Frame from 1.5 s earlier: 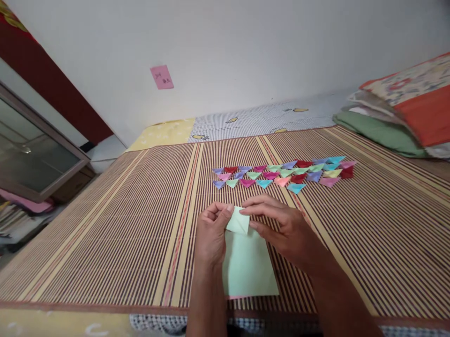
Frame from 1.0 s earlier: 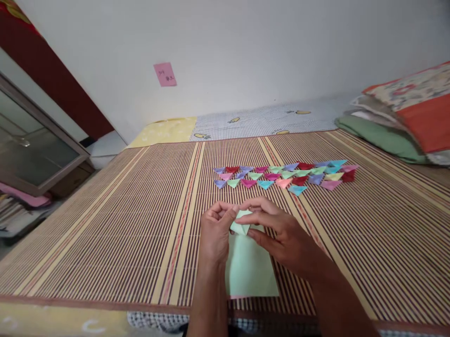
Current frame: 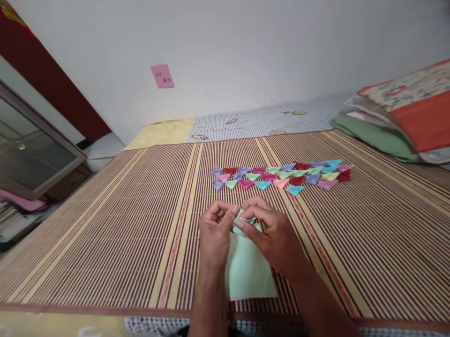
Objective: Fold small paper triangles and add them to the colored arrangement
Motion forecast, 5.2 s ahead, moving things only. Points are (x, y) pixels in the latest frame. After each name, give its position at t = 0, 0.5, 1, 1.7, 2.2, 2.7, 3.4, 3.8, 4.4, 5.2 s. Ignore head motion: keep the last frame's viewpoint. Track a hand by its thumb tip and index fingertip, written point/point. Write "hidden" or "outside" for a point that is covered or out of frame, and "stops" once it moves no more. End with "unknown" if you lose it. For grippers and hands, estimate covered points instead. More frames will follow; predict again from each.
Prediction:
small light green folded paper: (241, 221) (244, 212) (248, 213) (249, 217) (249, 218) (249, 219) (244, 221) (247, 223) (257, 220) (261, 220)
left hand: (239, 205)/(236, 215) (243, 208)/(236, 208) (246, 210)/(244, 209) (247, 212)/(243, 212) (244, 210)/(243, 215) (247, 209)/(243, 203) (237, 207)/(238, 213) (242, 209)/(242, 217) (261, 217)/(257, 224) (253, 213)/(258, 225)
right hand: (239, 220)/(241, 227) (247, 212)/(247, 221) (251, 208)/(250, 220) (255, 207)/(254, 212) (254, 207)/(255, 213) (254, 207)/(256, 213) (247, 217)/(248, 215) (250, 211)/(247, 209) (259, 203)/(259, 209) (262, 199)/(261, 205)

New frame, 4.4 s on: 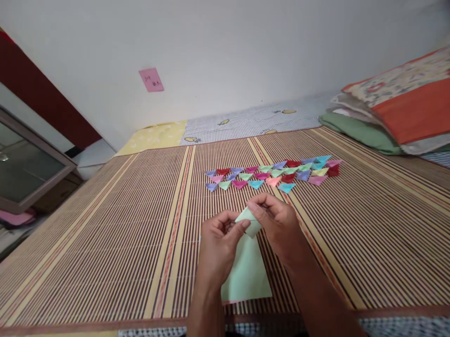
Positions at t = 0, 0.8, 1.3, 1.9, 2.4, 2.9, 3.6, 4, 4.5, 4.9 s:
small light green folded paper: (248, 221) (252, 221) (250, 226) (248, 224) (244, 227) (238, 223) (244, 221) (246, 213) (239, 208) (238, 205)
left hand: (251, 218)/(248, 225) (243, 214)/(249, 227) (245, 213)/(244, 231) (243, 215)/(242, 226) (238, 213)/(237, 220) (231, 211)/(232, 221) (237, 215)/(236, 222) (235, 211)/(235, 220) (229, 207)/(227, 214) (230, 208)/(227, 216)
right hand: (249, 204)/(250, 210) (251, 200)/(252, 206) (246, 206)/(248, 213) (247, 207)/(241, 211) (241, 213)/(245, 227) (246, 212)/(243, 222) (240, 214)/(249, 225) (241, 214)/(245, 223) (237, 221)/(240, 230) (238, 213)/(239, 215)

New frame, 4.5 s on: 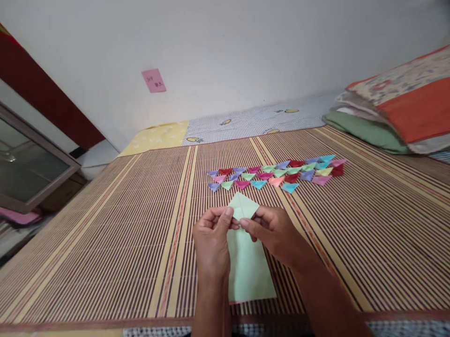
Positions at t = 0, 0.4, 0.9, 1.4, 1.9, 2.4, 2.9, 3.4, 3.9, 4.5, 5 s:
small light green folded paper: (243, 208) (242, 205) (237, 211) (234, 214) (246, 225) (230, 223) (237, 223) (242, 219) (244, 220) (249, 222) (238, 214)
left hand: (233, 206)/(231, 214) (234, 208)/(231, 215) (229, 202)/(234, 207) (225, 206)/(229, 209) (242, 211)/(244, 217) (231, 213)/(229, 219) (238, 213)/(238, 218) (244, 215)/(245, 216) (243, 214)/(246, 218) (249, 217)/(248, 225) (232, 208)/(234, 214)
right hand: (241, 220)/(244, 230) (242, 213)/(243, 214) (252, 210)/(239, 208) (247, 211)/(237, 205) (248, 208)/(243, 213) (240, 224)/(231, 231) (238, 220)/(240, 229) (243, 216)/(247, 223) (244, 216)/(250, 221) (248, 210)/(251, 221) (247, 215)/(251, 224)

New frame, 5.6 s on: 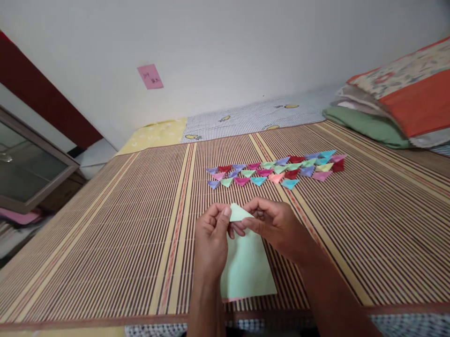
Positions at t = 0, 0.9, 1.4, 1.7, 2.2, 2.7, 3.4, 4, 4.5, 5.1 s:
small light green folded paper: (239, 213) (241, 213) (246, 208) (244, 208) (242, 209) (247, 207) (247, 217) (237, 208) (241, 206) (246, 206)
left hand: (231, 205)/(237, 217) (238, 207)/(244, 219) (244, 214)/(240, 209) (242, 213)/(240, 210) (240, 212)/(235, 204) (244, 210)/(246, 206) (249, 212)/(247, 215) (232, 206)/(234, 210) (240, 210)/(240, 218) (238, 206)/(243, 218)
right hand: (240, 221)/(241, 222) (240, 211)/(244, 220) (248, 203)/(253, 213) (248, 202)/(252, 214) (244, 206)/(249, 216) (246, 205)/(249, 215) (248, 205)/(251, 216) (246, 214)/(254, 224) (244, 212)/(250, 222) (247, 211)/(255, 224)

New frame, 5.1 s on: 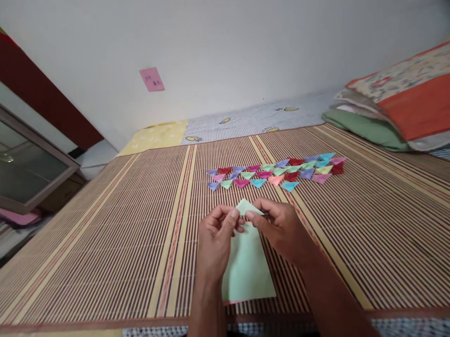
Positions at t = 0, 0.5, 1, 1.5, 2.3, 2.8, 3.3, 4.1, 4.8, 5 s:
small light green folded paper: (245, 208) (241, 220) (241, 221) (240, 213) (248, 213) (241, 215) (238, 213) (236, 207) (230, 212) (227, 211)
left hand: (238, 208)/(243, 220) (235, 211)/(234, 220) (239, 214)/(238, 223) (237, 209)/(235, 220) (242, 205)/(247, 210) (241, 206)/(243, 203) (237, 207)/(239, 201) (237, 207)/(232, 208) (231, 207)/(227, 212) (229, 205)/(223, 214)
right hand: (246, 213)/(255, 226) (243, 219)/(256, 234) (249, 208)/(258, 226) (252, 202)/(244, 203) (258, 211)/(240, 208) (253, 210)/(239, 214) (242, 208)/(241, 213) (247, 215)/(245, 219) (239, 218)/(247, 234) (233, 221)/(240, 235)

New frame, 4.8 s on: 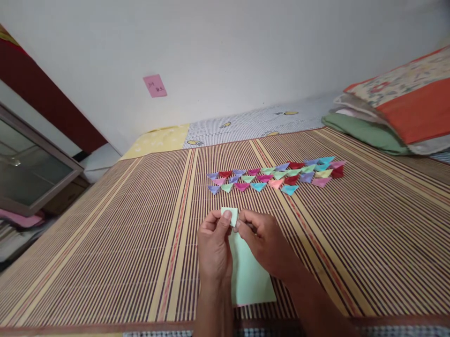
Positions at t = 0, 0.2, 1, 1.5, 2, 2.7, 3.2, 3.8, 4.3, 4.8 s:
left hand: (231, 211)/(227, 216) (229, 209)/(224, 217) (226, 208)/(226, 223) (222, 208)/(224, 220) (239, 214)/(233, 215) (226, 213)/(220, 212) (225, 220)/(221, 212) (229, 220)/(228, 217) (230, 216)/(231, 218) (229, 215)/(229, 216)
right hand: (239, 222)/(247, 238) (233, 224)/(240, 239) (235, 219)/(237, 237) (233, 219)/(241, 237) (239, 211)/(238, 222) (236, 214)/(239, 216) (236, 223)/(232, 214) (237, 219)/(235, 216) (235, 215)/(236, 221) (233, 214)/(236, 219)

